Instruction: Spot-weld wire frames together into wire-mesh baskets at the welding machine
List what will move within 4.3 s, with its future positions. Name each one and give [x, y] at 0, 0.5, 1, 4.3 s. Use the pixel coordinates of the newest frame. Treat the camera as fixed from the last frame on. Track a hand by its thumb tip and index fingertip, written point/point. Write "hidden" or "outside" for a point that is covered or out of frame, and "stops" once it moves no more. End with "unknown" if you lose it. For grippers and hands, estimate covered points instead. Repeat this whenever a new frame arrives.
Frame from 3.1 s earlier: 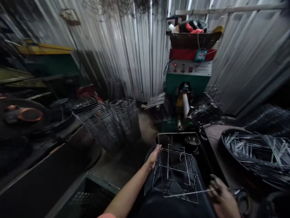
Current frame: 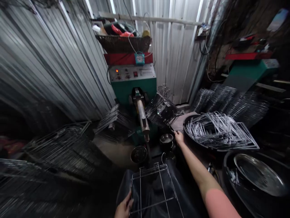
wire basket assembly: [153, 193] [152, 179] [151, 177] [155, 195]
rectangular wire frame: hidden [178, 121] [174, 130] [130, 208]
left hand: [134, 199]/[134, 191] [131, 194]/[133, 185] [133, 132]/[124, 132] [130, 185]/[133, 184]

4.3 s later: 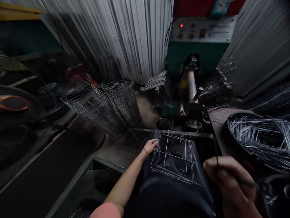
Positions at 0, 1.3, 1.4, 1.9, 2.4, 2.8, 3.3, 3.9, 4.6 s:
rectangular wire frame: [174, 151] [173, 158] [173, 158] [173, 156] hidden hidden hidden hidden hidden
bent wire insert: hidden hidden hidden hidden hidden [161, 123] [173, 139] [175, 151] [175, 152]
left hand: [159, 140]/[160, 141] [161, 141]/[159, 137] [160, 143]/[158, 137] [159, 147]/[158, 139] [148, 135]/[145, 127] [144, 125]/[148, 123] [158, 136]/[157, 133] [161, 142]/[160, 136] [160, 145]/[160, 141]
right hand: [209, 155]/[203, 152] [193, 153]/[190, 146] [192, 152]/[190, 146] [191, 155]/[190, 150] [200, 153]/[197, 150] [178, 148]/[172, 143] [192, 144]/[191, 137] [193, 155]/[191, 144] [194, 156]/[191, 148]

